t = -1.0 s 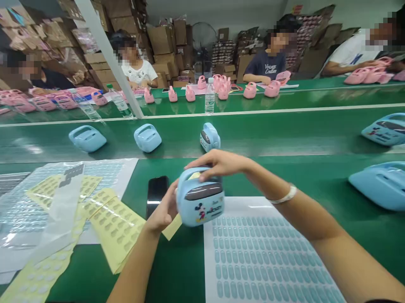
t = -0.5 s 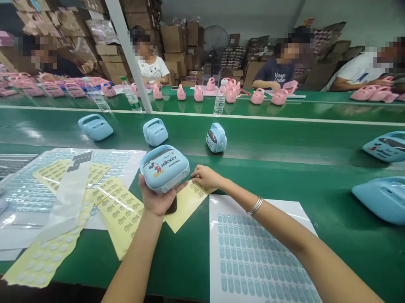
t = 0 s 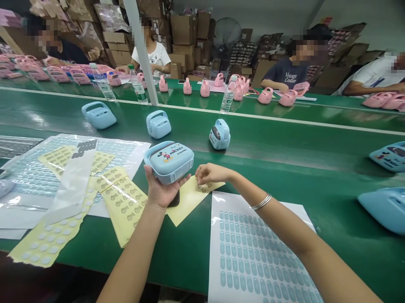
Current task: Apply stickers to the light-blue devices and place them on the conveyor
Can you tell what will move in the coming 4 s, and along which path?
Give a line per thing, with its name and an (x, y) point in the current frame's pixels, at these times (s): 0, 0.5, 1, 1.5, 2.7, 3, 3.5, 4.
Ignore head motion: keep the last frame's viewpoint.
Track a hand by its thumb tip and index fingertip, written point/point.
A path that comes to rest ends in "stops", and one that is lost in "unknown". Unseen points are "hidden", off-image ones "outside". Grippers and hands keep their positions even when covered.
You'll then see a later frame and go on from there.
light-blue Mickey device: (169, 162) (174, 166) (174, 165) (174, 165) (174, 160) (181, 163) (193, 168) (192, 176)
left hand: (147, 162)/(170, 152) (152, 161)/(174, 155) (154, 162)/(176, 156) stops
right hand: (199, 185)/(200, 185) (187, 170)/(190, 170) (186, 165)/(188, 167) (185, 165)/(185, 169) (203, 186)/(196, 172) (254, 268)/(251, 263) unknown

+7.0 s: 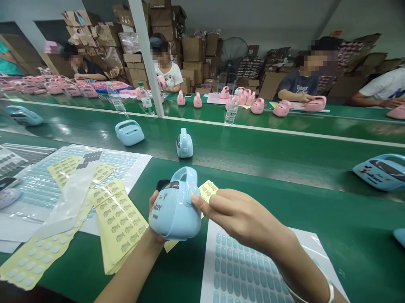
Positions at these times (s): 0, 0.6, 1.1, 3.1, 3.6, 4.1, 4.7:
light-blue Mickey device: hidden (188, 186) (193, 202) hidden (187, 191) (189, 192) (192, 198)
right hand: (211, 205)/(197, 200) (222, 171)/(197, 160) (216, 166)/(187, 174) (197, 208)/(202, 209) (191, 206)/(203, 197) (192, 215)/(195, 169) (194, 232)/(191, 166)

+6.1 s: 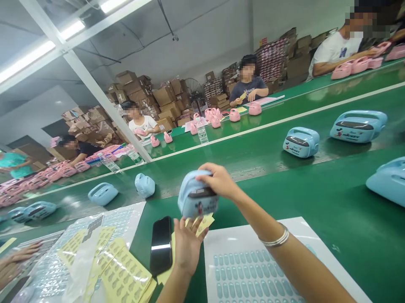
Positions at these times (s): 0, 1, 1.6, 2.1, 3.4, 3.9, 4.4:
light-blue Mickey device: (199, 195) (220, 173) stops
light-blue Mickey device: (301, 143) (288, 142) (244, 223) (224, 239) (236, 282) (234, 279) (232, 275)
left hand: (174, 220)/(192, 213) (229, 247)/(232, 248) (215, 277)/(212, 222) (211, 252)/(221, 231) (203, 270)/(231, 273) unknown
right hand: (194, 177)/(197, 175) (286, 138)/(292, 129) (253, 202)/(245, 191) outside (259, 294)/outside (258, 291)/outside (257, 288)/(264, 299)

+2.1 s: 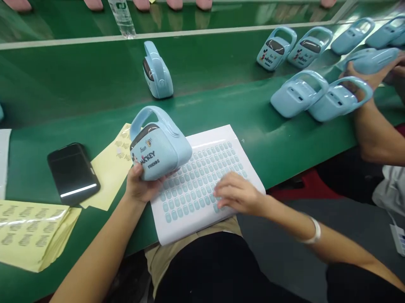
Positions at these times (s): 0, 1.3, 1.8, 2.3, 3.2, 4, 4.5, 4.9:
light-blue Mickey device: (158, 146) (172, 178) (170, 176) (167, 173) (145, 162) (152, 171) (144, 166) (146, 168)
left hand: (141, 161)/(156, 144) (134, 181)/(167, 174) unknown
right hand: (217, 204)/(215, 195) (194, 174)/(193, 190) (193, 173)/(194, 186) (193, 169)/(197, 177) (194, 132)/(143, 136) (151, 182)/(168, 177) (147, 182)/(163, 175) (158, 200)/(132, 124)

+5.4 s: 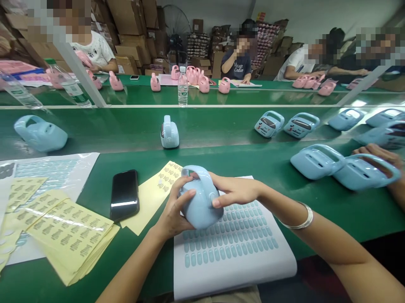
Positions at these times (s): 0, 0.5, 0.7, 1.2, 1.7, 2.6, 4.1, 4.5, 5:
light-blue Mickey device: (201, 198) (166, 177) (126, 168) (128, 171) (122, 173) stops
left hand: (205, 220)/(196, 190) (170, 211)/(164, 164) (107, 185)/(135, 158) (105, 174)/(128, 163) (89, 177)/(121, 163) (92, 179)/(124, 163) (95, 179)/(120, 163) (92, 180)/(123, 164) (98, 178)/(129, 165)
right hand: (211, 209)/(190, 180) (151, 184)/(158, 168) (145, 155)/(141, 153) (162, 188)/(162, 188) (163, 181)/(163, 183) (144, 177)/(151, 176) (133, 181)/(139, 186) (164, 189)/(168, 188) (166, 190)/(167, 190)

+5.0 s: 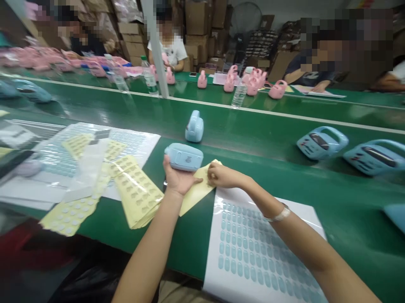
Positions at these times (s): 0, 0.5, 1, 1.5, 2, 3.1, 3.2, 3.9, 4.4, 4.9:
light-blue Mickey device: (184, 157) (191, 162) (192, 162) (193, 163) (193, 163) (200, 161) (200, 164) (258, 130) (272, 131) (272, 131)
light-blue Mickey device: (321, 144) (321, 144) (321, 144) (321, 144) (321, 144) (321, 144) (321, 144) (321, 144) (302, 135) (310, 155)
left hand: (168, 154)/(189, 150) (172, 162)/(195, 154) (176, 162)/(196, 155) (175, 164)/(195, 155) (175, 164)/(195, 155) (175, 162)/(204, 155) (173, 160)/(206, 157) (213, 164)/(224, 164) (210, 164)/(215, 161) (214, 172)/(207, 151)
right hand: (213, 183)/(215, 184) (209, 183)/(211, 185) (209, 182)/(210, 184) (210, 183)/(210, 181) (210, 182)/(212, 184) (227, 164)/(212, 153) (240, 162)/(216, 145) (267, 129)/(270, 126) (292, 123)/(294, 118) (301, 139)/(294, 134)

